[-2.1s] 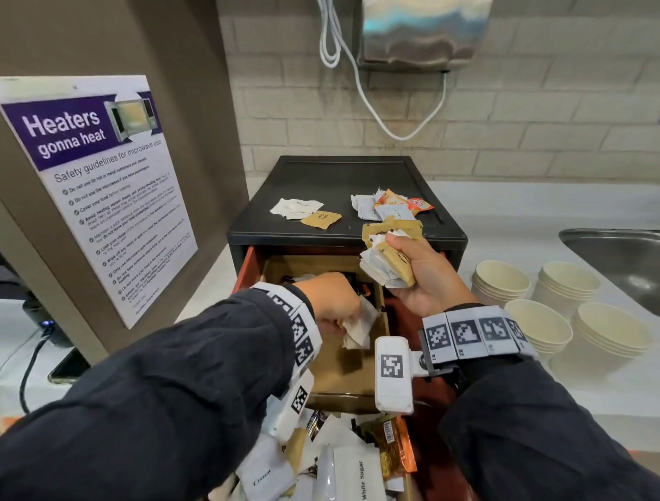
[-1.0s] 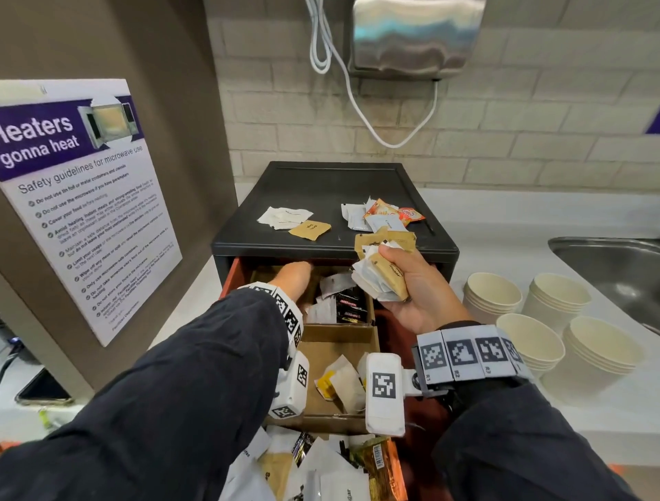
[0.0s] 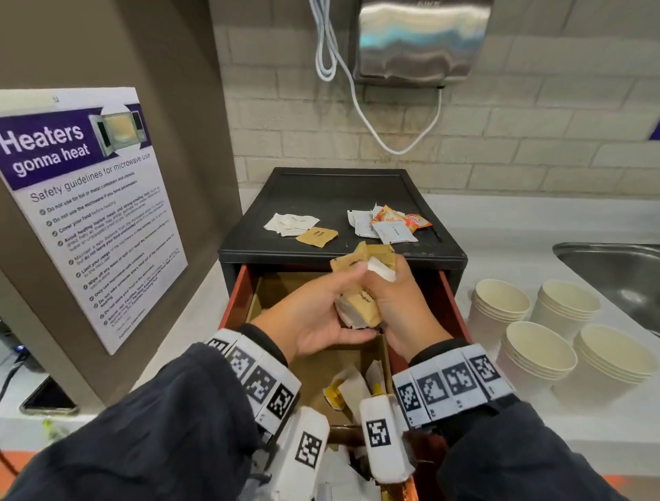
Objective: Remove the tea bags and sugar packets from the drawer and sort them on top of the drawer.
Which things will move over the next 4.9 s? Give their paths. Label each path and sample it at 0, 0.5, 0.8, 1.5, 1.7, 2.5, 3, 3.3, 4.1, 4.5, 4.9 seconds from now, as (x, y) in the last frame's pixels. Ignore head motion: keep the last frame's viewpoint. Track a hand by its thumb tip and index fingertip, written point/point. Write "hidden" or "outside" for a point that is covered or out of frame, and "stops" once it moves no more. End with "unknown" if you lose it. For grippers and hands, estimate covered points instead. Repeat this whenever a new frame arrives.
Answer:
bunch of brown sugar packets: (361, 284) (337, 275) (329, 244) (311, 293) (308, 295) (305, 292) (304, 294) (348, 258) (306, 297) (314, 234) (299, 224)
black Supremo coffee sachet: hidden hidden hidden (278, 246) (274, 244) (288, 239) (290, 238) (277, 235) (281, 234) (236, 239) (226, 237)
left hand: (365, 268)/(376, 273) (342, 282)/(331, 262) (331, 281)/(320, 261) (300, 270)/(296, 256) (299, 268)/(292, 255) (283, 250)/(306, 249) (285, 255)/(306, 250) (289, 259)/(294, 252) (287, 259)/(294, 253) (256, 254)/(246, 248) (244, 254)/(233, 250)
right hand: (348, 264)/(360, 250) (358, 245)/(346, 259) (330, 217)/(321, 222) (299, 290)/(310, 266) (294, 288)/(306, 268) (295, 279)/(297, 269) (293, 283)/(296, 274) (344, 251)/(348, 233) (296, 283)/(294, 275) (317, 221)/(319, 216) (312, 213)/(310, 212)

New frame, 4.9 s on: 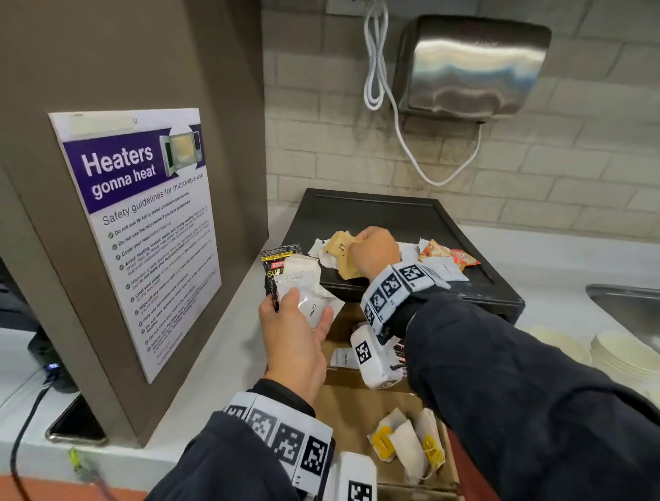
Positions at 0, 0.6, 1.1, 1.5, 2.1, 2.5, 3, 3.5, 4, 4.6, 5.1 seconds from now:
black Supremo coffee sachet: (277, 265) (283, 261) (314, 262) (316, 261) (319, 266) (355, 280) (336, 277) (337, 276) (343, 276) (353, 280) (331, 276)
white sugar packet: (300, 269) (308, 265) (339, 273) (344, 272) (348, 279) (354, 287) (361, 295) (364, 299) (368, 301) (369, 310) (400, 276)
white creamer packet: hidden hidden hidden (327, 290) (327, 294) (368, 301) (392, 310) (398, 319) (400, 323) (401, 318) (428, 301)
left hand: (296, 285)/(281, 278) (296, 281)/(295, 275) (329, 291)/(335, 272) (334, 290)/(338, 278) (347, 301)/(335, 279) (379, 336)/(378, 297) (363, 306)/(361, 284) (367, 313)/(362, 287) (370, 326)/(367, 288) (373, 335)/(371, 294) (364, 316)/(359, 283)
right hand: (359, 243)/(354, 241) (344, 221)/(353, 214) (335, 310)/(347, 315) (357, 297)/(360, 290) (385, 318)/(379, 324) (337, 314)/(359, 281) (372, 309)/(374, 269) (377, 289)/(374, 299) (377, 293)/(382, 302) (371, 303)/(380, 300) (406, 276)/(411, 283)

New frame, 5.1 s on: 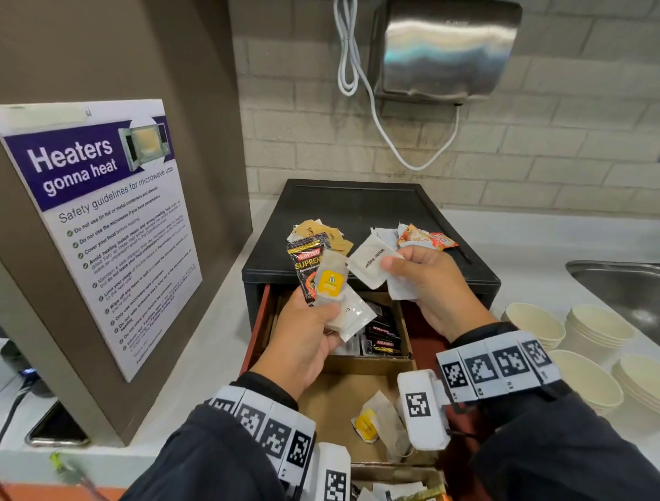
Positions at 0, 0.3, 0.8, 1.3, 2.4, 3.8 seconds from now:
black Supremo coffee sachet: (307, 264) (270, 266) (242, 264) (249, 265) (308, 268) (313, 269)
white sugar packet: (371, 260) (362, 250) (339, 223) (341, 234) stops
white creamer packet: (401, 284) (391, 265) (397, 244) (402, 227) (414, 241) (414, 241)
tea bag with yellow tag: (331, 279) (296, 278) (272, 273) (279, 272) (338, 290) (375, 416)
left hand: (342, 302)/(335, 271) (305, 288)/(287, 272) (279, 282)/(264, 270) (285, 282)/(263, 270) (326, 288)/(330, 279) (326, 290)/(326, 281)
right hand: (381, 261)/(386, 267) (371, 242)/(376, 254) (355, 220)/(357, 217) (403, 233)/(410, 205) (335, 278)/(334, 265) (336, 301)/(323, 294)

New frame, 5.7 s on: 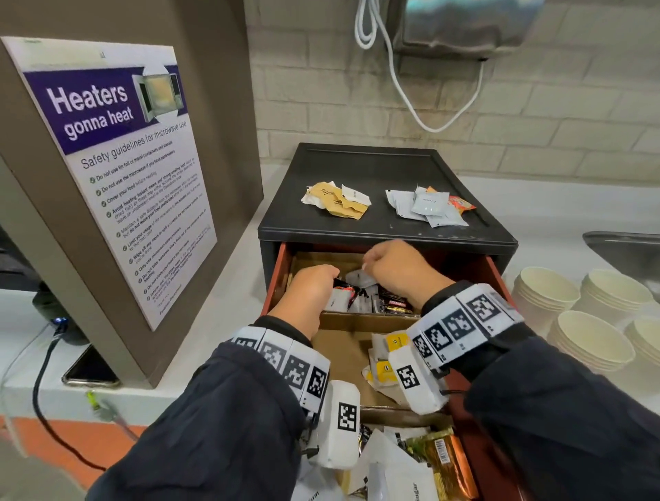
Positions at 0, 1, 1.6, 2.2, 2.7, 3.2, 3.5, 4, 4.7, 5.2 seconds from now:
black Supremo coffee sachet: (338, 286) (347, 299) (347, 299) (347, 299) (347, 299) (347, 299) (347, 299) (347, 299) hidden hidden
orange and gold foil packet: (449, 462) (449, 462) (449, 462) (449, 462) (449, 462) outside (470, 474) (452, 409) (428, 314) (370, 230)
cardboard tray with compartments: (356, 364) (356, 364) (356, 364) (356, 364) (356, 359) (376, 360) (375, 357) (346, 351) (355, 351) (355, 351)
white creamer packet: hidden hidden hidden hidden hidden outside (387, 468) (381, 427) (371, 364) (379, 287)
pair of white sugar packets: (406, 483) (406, 483) (398, 495) outside (405, 500) (421, 493) (416, 439) (400, 387) (380, 307) (356, 245)
left hand: (337, 271)/(326, 282) (450, 494)/(426, 455) outside/(426, 441) outside/(405, 478) unknown
right hand: (368, 264)/(362, 267) (410, 242)/(399, 222) (410, 264)/(400, 222) (393, 283)/(382, 275) (421, 301)/(419, 301) (442, 314)/(444, 307) (439, 311)/(439, 309) (416, 294)/(407, 298) (397, 304)/(404, 316) (371, 241)/(376, 218)

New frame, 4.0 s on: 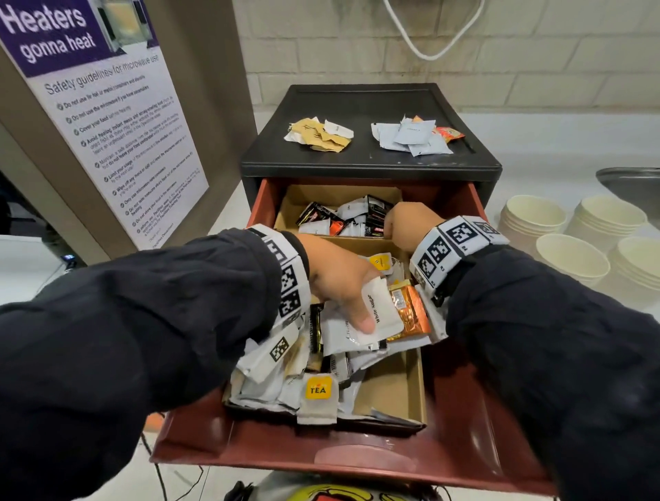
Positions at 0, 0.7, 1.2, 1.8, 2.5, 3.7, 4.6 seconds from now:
orange and gold foil packet: (406, 312) (377, 219) (337, 150) (287, 150) (272, 150) (277, 149) (259, 154)
white creamer packet: (343, 331) (323, 266) (346, 208) (348, 179) (384, 145) (411, 112) (411, 112)
pair of white sugar packets: (376, 309) (351, 230) (332, 175) (317, 174) (322, 178) (339, 166) (347, 108)
black Supremo coffee sachet: hidden hidden (342, 232) (346, 207) (339, 192) (344, 182) (312, 169)
left hand: (362, 333)/(376, 321) (350, 264)/(367, 254) (350, 187)/(355, 169) (333, 174)/(331, 163) (326, 179)/(318, 161) (322, 166)/(324, 158) (317, 185)/(304, 169)
right hand: (398, 227)/(392, 232) (374, 232)/(379, 242) (340, 164)/(350, 145) (339, 192)/(340, 161) (399, 149)/(399, 133) (351, 146)/(355, 148) (349, 98)/(345, 97)

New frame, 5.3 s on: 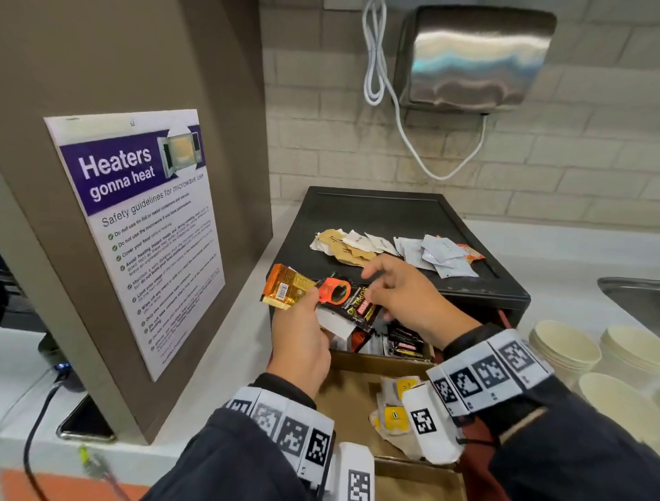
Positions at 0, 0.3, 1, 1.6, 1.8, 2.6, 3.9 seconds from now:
orange and gold foil packet: (287, 288) (278, 292) (307, 289) (365, 302) (397, 284) (433, 269) (422, 259)
black Supremo coffee sachet: (349, 301) (374, 327) (389, 329) (404, 332) (410, 333) stops
white creamer packet: (335, 323) (326, 314) (354, 315) (367, 285) (370, 296) (355, 308) (375, 342)
white sugar packet: hidden hidden hidden (375, 351) (371, 340) (354, 343) (357, 315)
left hand: (322, 286)/(318, 280) (309, 285)/(309, 281) (329, 287)/(326, 283) (390, 335)/(391, 307) (381, 323)/(384, 297) (355, 325)/(351, 315) (347, 307)/(344, 299)
right hand: (366, 290)/(360, 280) (401, 324)/(386, 331) (366, 307)/(358, 295) (359, 294)/(369, 295) (396, 268)/(391, 275) (439, 249)/(434, 245) (419, 254)/(414, 243)

